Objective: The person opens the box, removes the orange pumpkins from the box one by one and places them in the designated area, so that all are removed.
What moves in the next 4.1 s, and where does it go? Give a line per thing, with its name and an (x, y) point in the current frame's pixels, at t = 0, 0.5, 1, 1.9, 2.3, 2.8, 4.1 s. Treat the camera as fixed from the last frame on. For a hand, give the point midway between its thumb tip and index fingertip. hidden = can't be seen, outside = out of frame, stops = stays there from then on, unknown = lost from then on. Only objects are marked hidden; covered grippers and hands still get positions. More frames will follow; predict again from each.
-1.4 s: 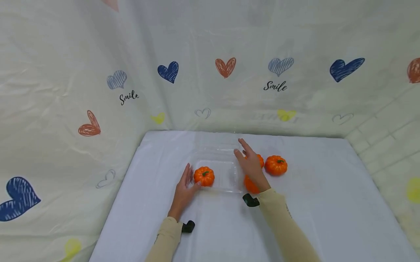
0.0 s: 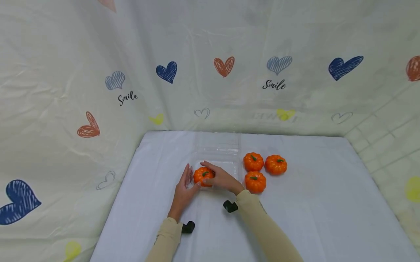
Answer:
small orange pumpkin: (204, 176) (204, 175) (207, 167) (230, 165) (245, 166) (270, 166) (280, 179)
right hand: (206, 172) (207, 172) (212, 164) (236, 162) (252, 163) (276, 162) (289, 176)

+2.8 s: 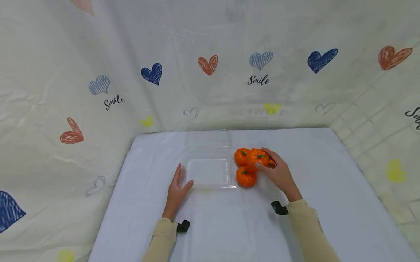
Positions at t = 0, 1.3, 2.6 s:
small orange pumpkin: (259, 159) (270, 171) (267, 178)
right hand: (265, 155) (277, 168) (276, 173)

